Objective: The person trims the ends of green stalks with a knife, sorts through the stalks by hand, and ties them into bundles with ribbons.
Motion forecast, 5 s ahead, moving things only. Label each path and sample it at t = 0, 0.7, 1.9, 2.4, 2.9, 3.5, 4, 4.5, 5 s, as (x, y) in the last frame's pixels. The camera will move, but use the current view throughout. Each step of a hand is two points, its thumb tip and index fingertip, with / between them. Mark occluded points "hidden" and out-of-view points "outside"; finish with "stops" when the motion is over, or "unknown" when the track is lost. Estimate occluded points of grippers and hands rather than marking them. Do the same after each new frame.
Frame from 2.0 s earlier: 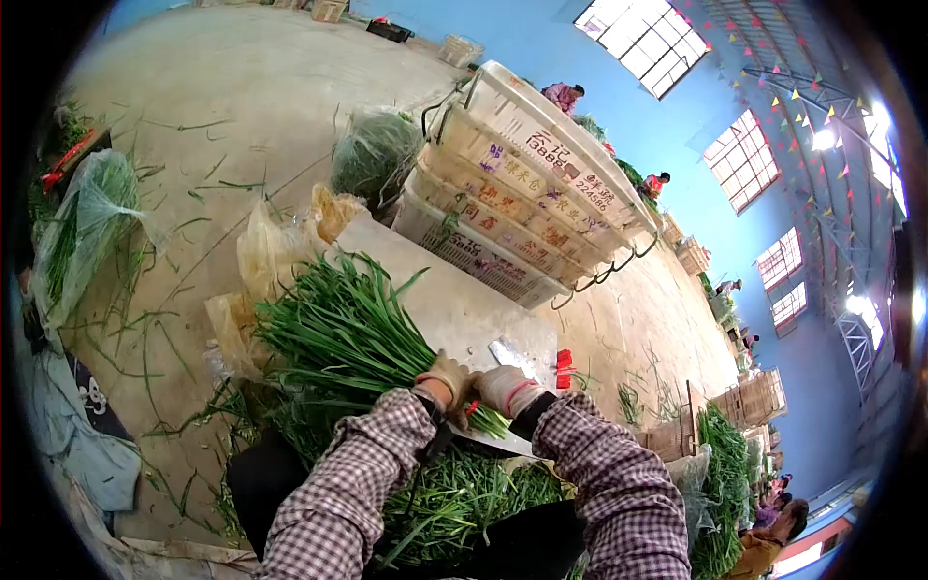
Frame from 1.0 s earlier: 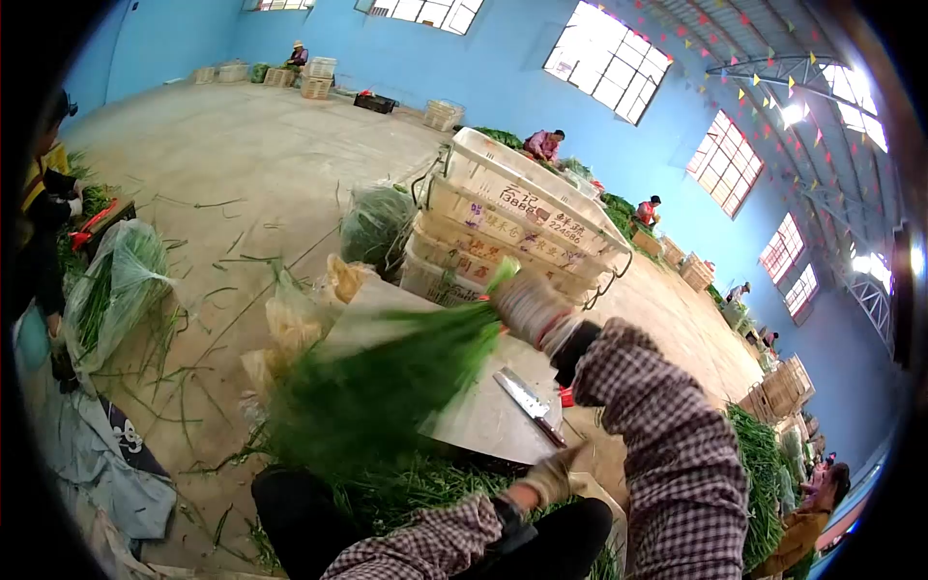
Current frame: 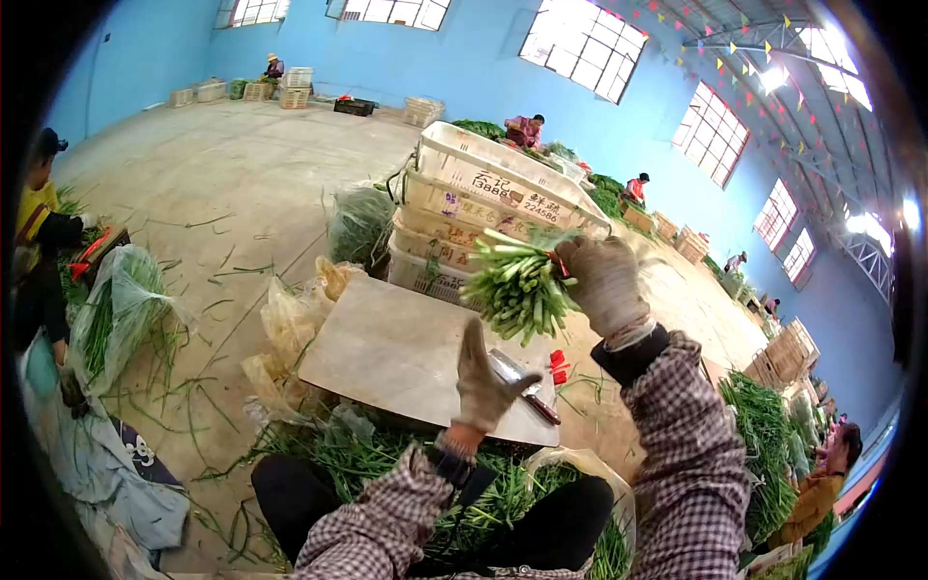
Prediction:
bundle of green stalks tied with red ribbon: (522, 281) (413, 316) (431, 373) (431, 374) (433, 383) (438, 382) (436, 381) (461, 382) (414, 384)
cleaver with reddish wooden handle: (525, 389) (525, 389) (527, 394) (513, 404) (506, 399) (517, 412) (511, 384) (544, 385) (553, 397)
left hand: (540, 376)/(477, 323) (457, 351)/(455, 303) (474, 408)/(478, 366) (475, 406)/(477, 383) (474, 411)/(480, 389) (475, 414)/(479, 385) (474, 416)/(483, 385) (475, 394)/(480, 360) (396, 362)/(400, 299)
right hand: (571, 266)/(568, 258) (431, 345)/(424, 335) (524, 426)/(532, 416) (511, 432)/(517, 427) (506, 418)/(507, 422) (516, 440)/(516, 442) (509, 399)/(505, 408) (556, 406)/(552, 405) (562, 422)/(561, 419)

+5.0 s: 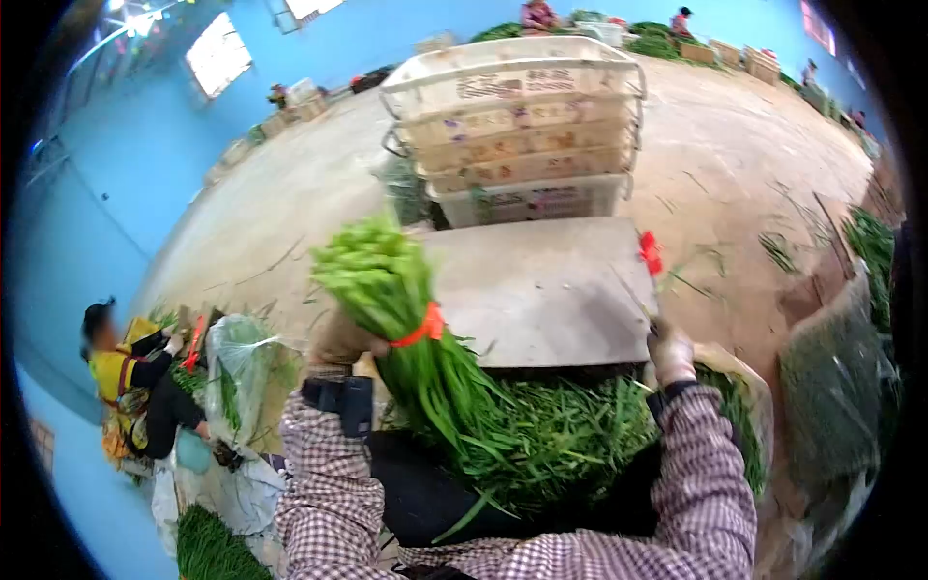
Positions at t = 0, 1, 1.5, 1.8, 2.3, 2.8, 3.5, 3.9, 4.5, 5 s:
bundle of green stalks tied with red ribbon: (420, 355) (439, 454) (361, 428) (288, 402) (238, 508) outside hidden hidden hidden hidden
cleaver with reddish wooden handle: (638, 302) (620, 323) (611, 333) stops
single long green stalk: hidden (499, 328) (680, 244) hidden hidden hidden hidden hidden hidden hidden
left hand: (374, 349)/(370, 278) (452, 425)/(457, 316) (337, 391)/(355, 329) (223, 402)/(238, 356) (205, 513)/(197, 449) outside outside (420, 415)/(396, 382) (597, 391)/(598, 373) (599, 379)/(600, 360)
right hand: (655, 331)/(655, 326) (495, 349)/(496, 327) (721, 293)/(705, 258) (559, 475)/(543, 420) (389, 463)/(362, 415) outside (403, 346)/(392, 326) (717, 310)/(721, 283) (740, 500)/(761, 491) (704, 507)/(736, 491)

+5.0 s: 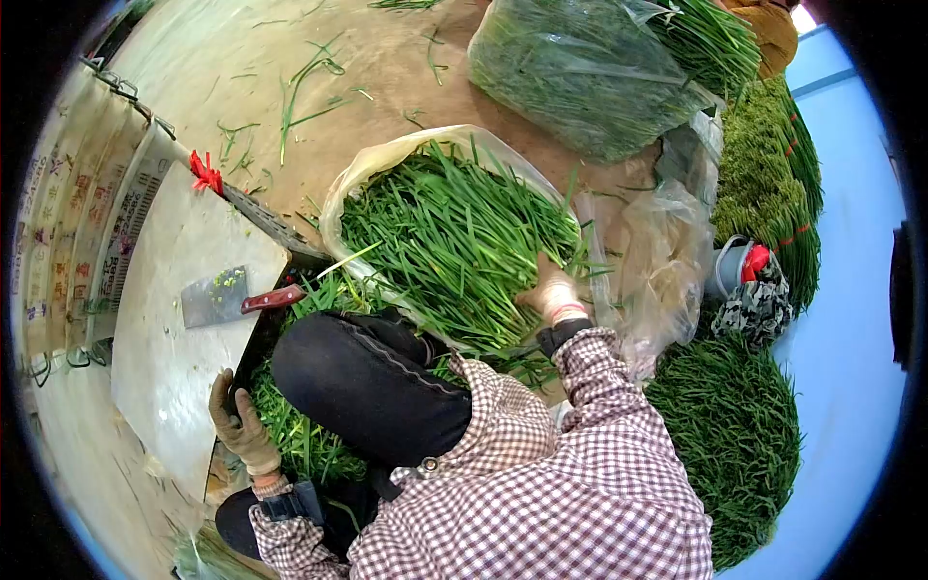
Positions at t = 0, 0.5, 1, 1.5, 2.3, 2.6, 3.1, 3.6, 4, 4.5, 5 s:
untied bunch of green stalks: hidden hidden hidden (467, 236) (464, 259) (461, 262) (451, 253) stops
left hand: (239, 392)/(222, 375) (266, 341)/(237, 312) (496, 274)/(489, 270) (483, 262)/(489, 280) (489, 289)/(481, 297) (486, 293)/(479, 299) (470, 274)/(482, 287) (469, 296)/(470, 299) (476, 295)/(471, 298) (477, 287)/(471, 294) (477, 283)/(474, 292)
right hand: (517, 304)/(540, 253) (518, 321)/(531, 269) (531, 310)/(533, 261) (489, 319)/(493, 272) (544, 273)/(544, 247) (554, 268)/(559, 245) (466, 309)/(483, 289) (511, 291)/(513, 279) (471, 276)/(480, 275) (504, 284)/(508, 280) (496, 264)/(501, 268)

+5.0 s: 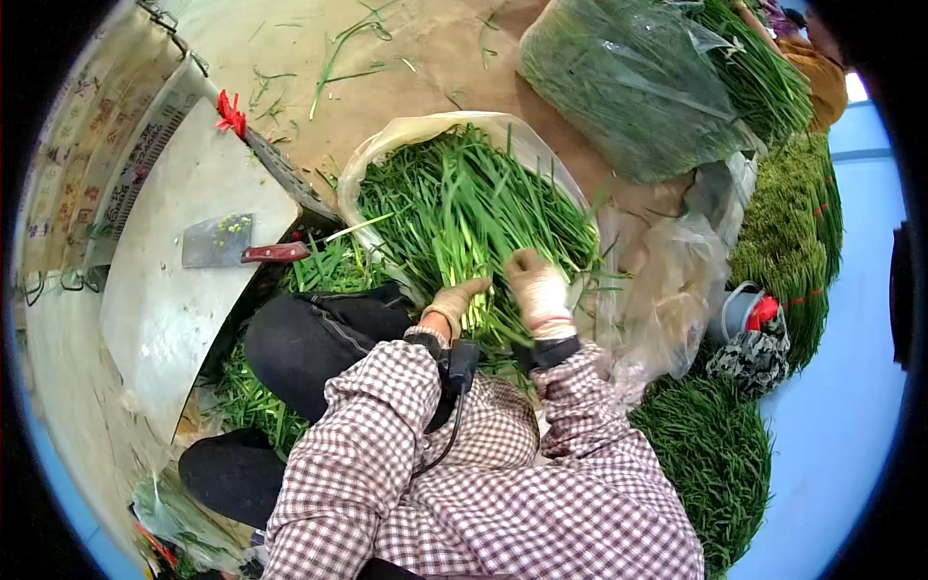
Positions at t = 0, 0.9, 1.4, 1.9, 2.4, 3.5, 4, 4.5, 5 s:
cleaver with reddish wooden handle: (239, 245) (239, 245) (239, 245) (239, 245) (239, 245) (205, 172) (227, 166) stops
untied bunch of green stalks: (464, 246) (463, 242) (462, 237) (469, 268) hidden (145, 295) (159, 279) (125, 300) (72, 305)
left hand: (488, 276)/(482, 284) (478, 279)/(477, 283) (483, 279)/(486, 284) (493, 318)/(498, 325) unknown
right hand: (511, 261)/(516, 266) (487, 302)/(502, 282) (499, 314)/(526, 272) (494, 307)/(509, 262) (479, 312)/(508, 271) (185, 219)/(185, 185) (142, 235)/(174, 215) (111, 321)/(118, 308) (93, 346)/(67, 295)

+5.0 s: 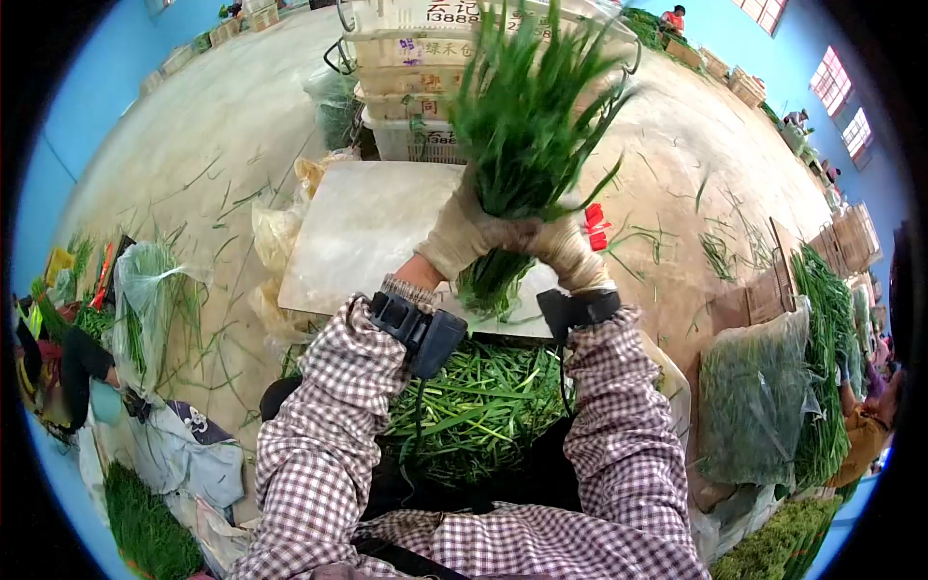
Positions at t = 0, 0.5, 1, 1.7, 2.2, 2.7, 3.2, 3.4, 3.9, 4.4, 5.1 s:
untied bunch of green stalks: (515, 196) (483, 180) (250, 292) (285, 279) (279, 291) (285, 319) (224, 320) (238, 327) (228, 322) (267, 348) (271, 360)
left hand: (534, 229)/(502, 163) (517, 189)/(500, 177) (180, 212)/(199, 212) (261, 230)/(269, 247) (233, 221)/(237, 231) (229, 246)/(240, 249) (138, 280)/(150, 283) (152, 290)/(163, 292) (161, 312)/(169, 307) (189, 325)/(205, 326) (210, 340)/(229, 342)
right hand: (494, 237)/(508, 178) (478, 267)/(511, 201) (481, 395)/(473, 368) (385, 427)/(345, 409) (462, 472)/(448, 450) (441, 390)/(445, 367) (448, 434)/(475, 354) (380, 399)/(381, 330) (475, 423)/(465, 408) (363, 375)/(362, 385) (364, 373)/(354, 353)

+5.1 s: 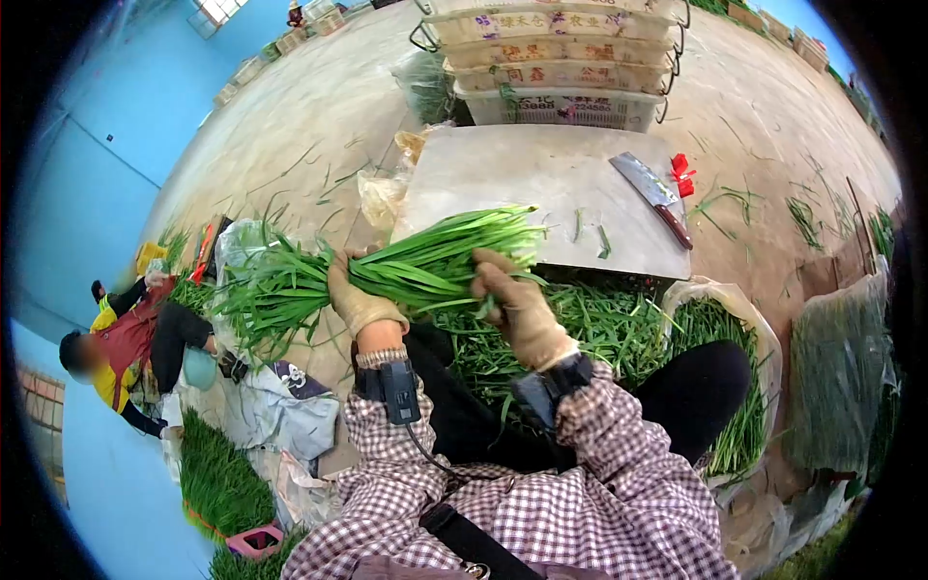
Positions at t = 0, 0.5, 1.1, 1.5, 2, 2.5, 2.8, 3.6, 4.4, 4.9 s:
untied bunch of green stalks: (392, 273) (376, 295) (365, 322) (377, 331) (370, 328) (355, 335) (351, 333) (348, 345) (352, 334) (338, 340)
left hand: (335, 254)/(353, 255) (302, 302)/(316, 295) (303, 345)/(319, 333) (316, 339)/(330, 330) (312, 332)/(324, 327) (292, 324)/(305, 322) (285, 320)/(300, 317) (274, 340)/(288, 339) (270, 313)/(274, 319) (249, 335)/(254, 340)
right hand: (481, 270)/(471, 260) (543, 291)/(540, 272) (482, 360)/(479, 352) (513, 399)/(504, 396) (446, 331)/(448, 313) (449, 349)/(448, 339) (480, 334)/(477, 325) (461, 343)/(461, 327) (490, 313)/(490, 305) (512, 303)/(514, 295)

